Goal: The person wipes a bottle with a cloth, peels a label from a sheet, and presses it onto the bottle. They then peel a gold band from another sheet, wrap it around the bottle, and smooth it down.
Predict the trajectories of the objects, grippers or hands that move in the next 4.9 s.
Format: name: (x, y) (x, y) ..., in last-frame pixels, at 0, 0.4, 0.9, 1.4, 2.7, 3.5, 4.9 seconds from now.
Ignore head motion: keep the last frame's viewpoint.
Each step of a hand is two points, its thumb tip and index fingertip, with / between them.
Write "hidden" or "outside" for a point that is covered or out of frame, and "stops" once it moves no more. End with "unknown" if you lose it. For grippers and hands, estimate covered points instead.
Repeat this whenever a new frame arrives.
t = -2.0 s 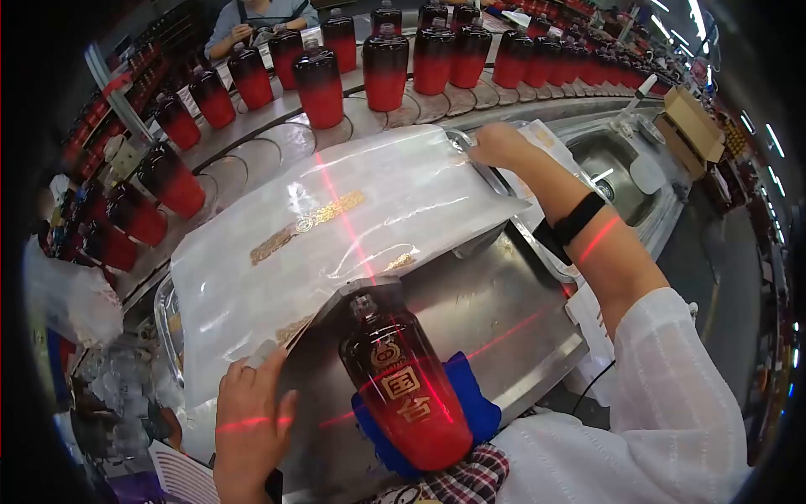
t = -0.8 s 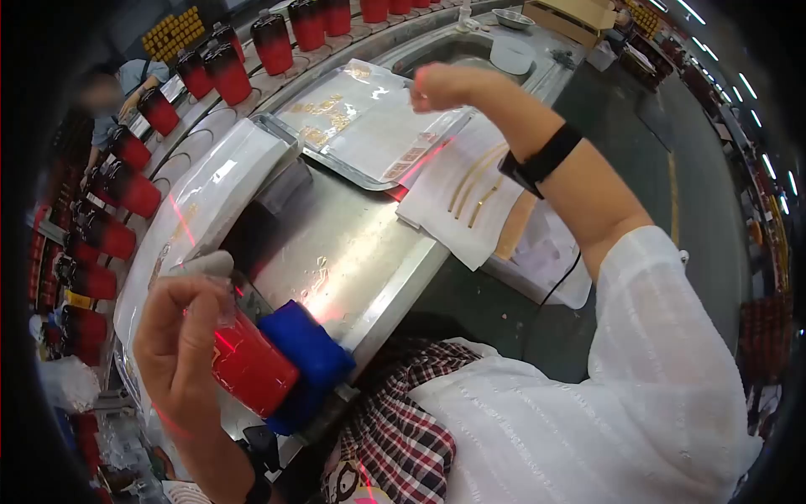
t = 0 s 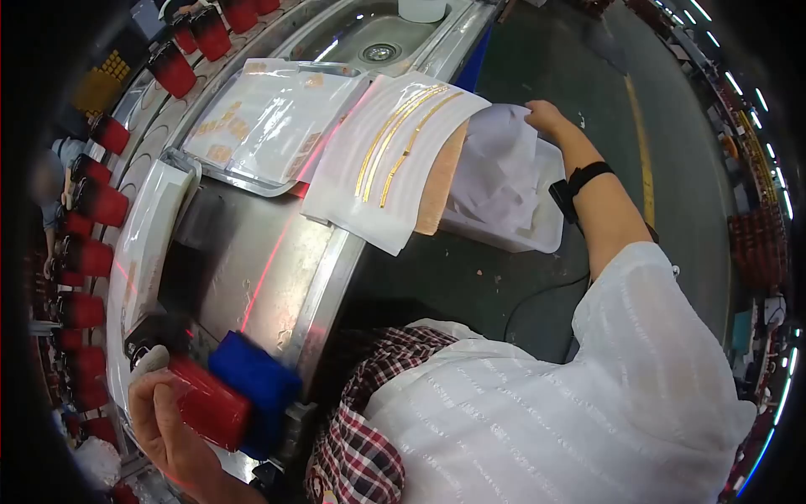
red and black bottle with gold characters: (201, 397) (201, 397) (201, 397) (201, 397) (201, 397) (201, 397) (182, 386)
clear label with gold text: (173, 363) (185, 348) (186, 436) (210, 441) (213, 438) (215, 430) (213, 427)
left hand: (158, 386)/(165, 374) (173, 357)/(168, 344) (189, 456)/(165, 428) (214, 454)/(217, 450) (219, 454)/(211, 450) (211, 441)/(212, 440) (203, 439)/(182, 428)
right hand: (521, 110)/(522, 106) (374, 120)/(357, 97) (201, 430)/(193, 413) (215, 436)/(215, 426) (218, 426)/(214, 416) (214, 418)/(214, 406) unknown

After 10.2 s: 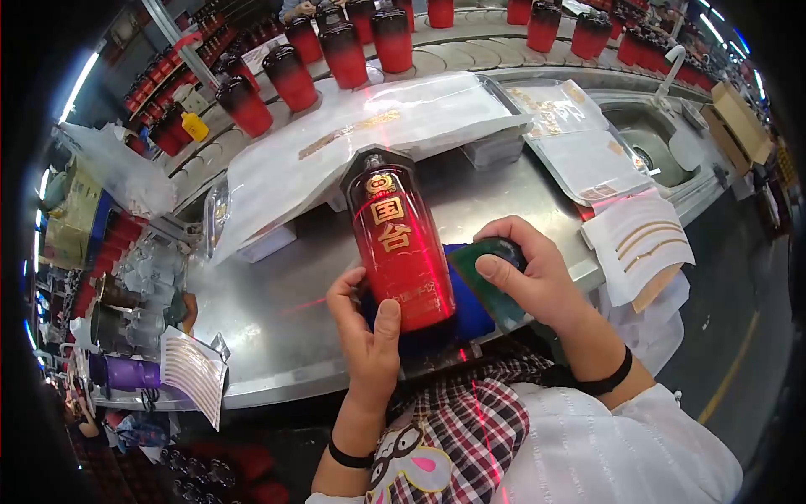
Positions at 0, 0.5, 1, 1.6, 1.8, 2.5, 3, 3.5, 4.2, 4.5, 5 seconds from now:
dark green scraper: (486, 272) hidden hidden hidden hidden (469, 270) (463, 280) (420, 304) (472, 273) (469, 279) (466, 286)
right hand: (477, 266)/(479, 241) (466, 300)/(422, 281) (466, 302)/(426, 286) (466, 303)/(426, 289) (466, 302)/(426, 288) (469, 262)/(470, 238) (459, 275)/(460, 250) (451, 319)/(428, 308) (457, 277)/(460, 259) (460, 281)/(461, 266) (454, 283)/(458, 265)

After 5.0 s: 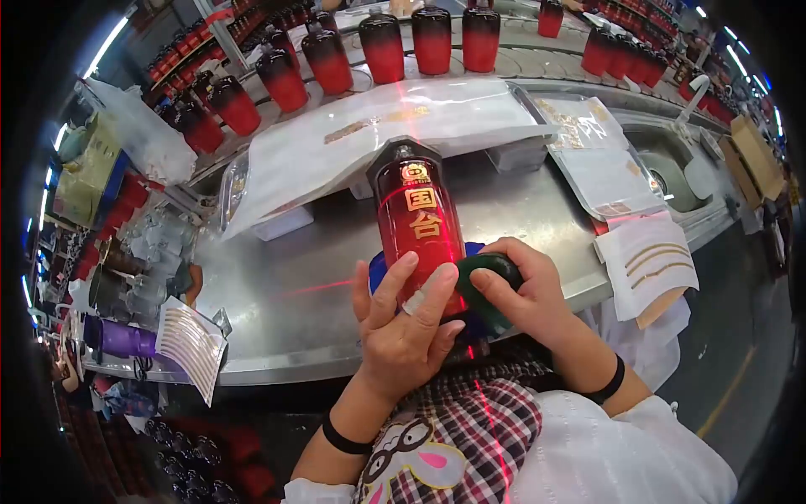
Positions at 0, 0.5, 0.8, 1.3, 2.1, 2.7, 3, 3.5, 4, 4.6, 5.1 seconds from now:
clear label with gold text: (443, 288) (443, 288) (443, 288) (443, 288) (443, 288) (450, 286) (457, 288) (453, 285) (451, 286) (465, 288) (457, 286)
left hand: (461, 317)/(446, 274) (436, 322)/(417, 275) (413, 326)/(394, 285) (412, 333)/(399, 296) (405, 334)/(398, 302) (407, 333)/(394, 299) (396, 319)/(377, 281) (392, 317)/(374, 277) (435, 313)/(380, 263) (442, 317)/(390, 267) (447, 317)/(390, 269)
right hand: (474, 278)/(478, 261) (480, 275)/(483, 262) (480, 273)/(483, 262) (482, 276)/(486, 262) (487, 277)/(490, 264) (489, 278)/(491, 264) (570, 262)/(561, 236) (660, 263)/(654, 247) (655, 245)/(650, 233) (669, 263)/(664, 248) (663, 268)/(660, 259)

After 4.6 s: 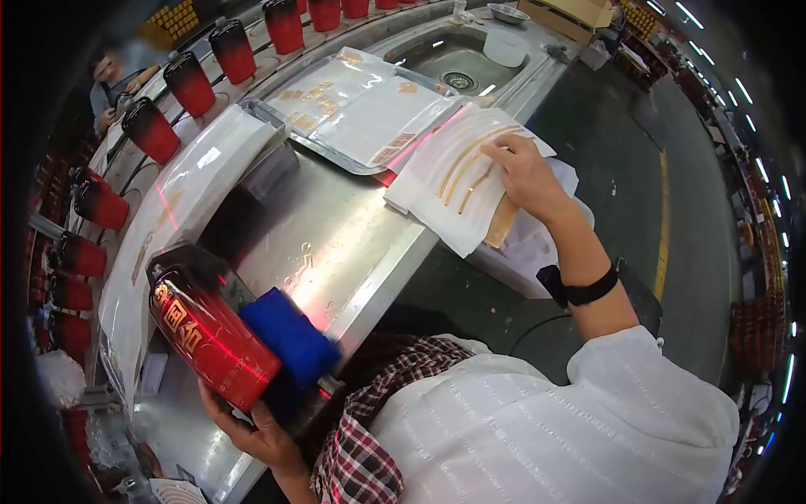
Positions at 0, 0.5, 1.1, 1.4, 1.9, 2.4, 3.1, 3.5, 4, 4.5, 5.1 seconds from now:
clear label with gold text: (238, 377) (248, 368) (247, 376) (220, 374) stops
gold band with round emblem: hidden hidden hidden hidden (179, 285) (179, 285) (174, 284) (142, 277) (106, 243) (141, 236) (149, 230)
left hand: (248, 400)/(202, 377) (260, 391)/(206, 374) (246, 412)/(203, 379) (158, 402)/(149, 384) (157, 358)/(145, 328) (154, 356)/(145, 336) (142, 333)/(138, 330) (108, 306)/(107, 303) (65, 253)/(71, 261) (87, 251)/(91, 216) (125, 256)/(129, 256)
right hand: (501, 168)/(486, 156) (495, 178)/(487, 171) (258, 148)/(239, 150) (212, 205)/(200, 212) (215, 232)/(193, 241) (208, 236)/(187, 244) (209, 236)/(189, 242) (197, 232)/(182, 230) (108, 261)/(101, 221) (106, 222)/(111, 216) (122, 176)/(130, 174)

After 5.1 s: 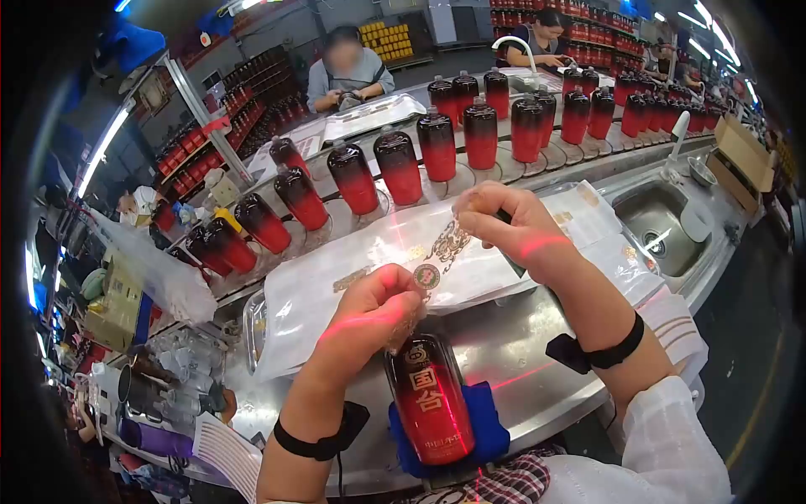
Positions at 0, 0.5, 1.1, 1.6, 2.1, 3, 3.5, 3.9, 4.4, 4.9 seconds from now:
dark green scraper: (510, 252) hidden hidden hidden (501, 362) hidden hidden hidden hidden hidden
gold band with round emblem: (427, 275) (406, 231) (427, 253) (422, 258) (408, 352) (436, 408) stops
left hand: (418, 297)/(419, 299) (378, 248)/(377, 249) (377, 285)/(373, 280) (357, 324)/(357, 318) (395, 410)/(405, 393) (411, 422)/(403, 426) (411, 420)/(403, 427) (413, 422)/(402, 427) (410, 422)/(402, 427) (411, 421)/(393, 408)
right hand: (460, 221)/(460, 222) (449, 210)/(453, 207) (488, 212)/(487, 207) (490, 214)/(491, 208) (448, 388)/(458, 372) (489, 405)/(498, 405) (486, 406)/(494, 404) (494, 397)/(491, 373) (463, 440)/(448, 421) (467, 434)/(452, 415)

